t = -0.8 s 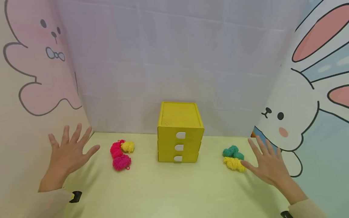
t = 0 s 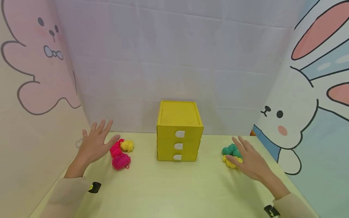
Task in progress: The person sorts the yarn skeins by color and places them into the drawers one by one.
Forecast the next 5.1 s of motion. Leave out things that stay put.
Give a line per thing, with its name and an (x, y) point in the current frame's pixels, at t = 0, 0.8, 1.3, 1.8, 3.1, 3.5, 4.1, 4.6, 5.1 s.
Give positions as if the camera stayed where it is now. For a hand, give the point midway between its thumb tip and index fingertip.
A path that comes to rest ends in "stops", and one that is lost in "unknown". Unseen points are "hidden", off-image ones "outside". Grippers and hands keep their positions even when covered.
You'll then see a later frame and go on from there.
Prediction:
yellow top drawer with white handle: (179, 133) (179, 133) (179, 133) (179, 133) (180, 132) (180, 133) (180, 133) (181, 136) (181, 141)
left hand: (115, 129) (141, 122) (154, 117) (159, 114) (162, 112) unknown
right hand: (229, 147) (206, 149) (192, 146) (184, 142) (176, 135) (176, 135) (176, 136) (177, 141) (177, 146)

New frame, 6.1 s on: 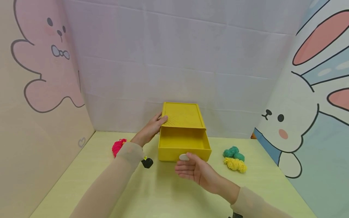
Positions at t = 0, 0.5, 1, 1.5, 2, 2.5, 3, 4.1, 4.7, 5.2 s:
long yellow yarn skein: (236, 165) (236, 165) (236, 165) (236, 165) (236, 165) (233, 164) (233, 166) (203, 132) (181, 138) (173, 142)
right hand: (180, 159) (180, 160) (193, 174) (222, 173) (232, 163) (231, 165) (230, 165) (202, 132) (179, 139) (171, 142)

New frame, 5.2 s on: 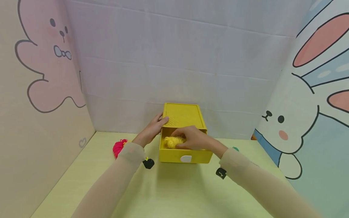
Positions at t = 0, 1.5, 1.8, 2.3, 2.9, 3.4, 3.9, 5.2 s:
right hand: (172, 142) (213, 134) (218, 141) (228, 147) (219, 134) (208, 119) (200, 116) (200, 116)

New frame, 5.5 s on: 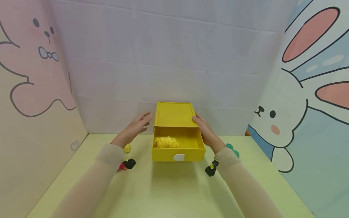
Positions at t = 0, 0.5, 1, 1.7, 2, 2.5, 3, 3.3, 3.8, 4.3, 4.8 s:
small yellow yarn ball: (127, 148) (127, 148) (127, 148) (129, 150) (131, 144) (137, 128) (152, 126) (166, 126) (184, 133) (189, 139) (190, 143)
left hand: (150, 114) (137, 130) (129, 146) (130, 150) (133, 144) (139, 128) (154, 126) (169, 127) (186, 134) (191, 140) (191, 143)

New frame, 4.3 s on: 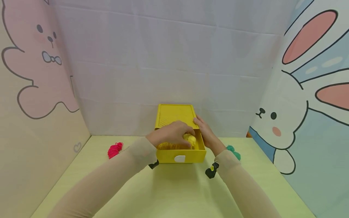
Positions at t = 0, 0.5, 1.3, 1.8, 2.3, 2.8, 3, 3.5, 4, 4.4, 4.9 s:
yellow top drawer with white handle: (180, 152) (180, 152) (180, 152) (180, 152) (180, 152) (180, 152) (180, 154) (180, 154) (179, 147) (178, 142) (177, 139)
left hand: (192, 142) (192, 145) (189, 139) (181, 144) (177, 161) (180, 168) (182, 165) (183, 163) (182, 154) (181, 147) (180, 142)

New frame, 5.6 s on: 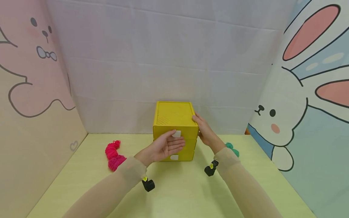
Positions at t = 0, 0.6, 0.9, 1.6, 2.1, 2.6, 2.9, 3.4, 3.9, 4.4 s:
yellow middle drawer with white handle: (187, 145) (187, 145) (187, 145) (187, 145) (174, 145) (173, 144) (172, 143) (171, 147) (173, 152) (174, 155)
left hand: (179, 135) (179, 136) (180, 139) (178, 148) (177, 147) (177, 148) (177, 148) (178, 152) (178, 158) (178, 164)

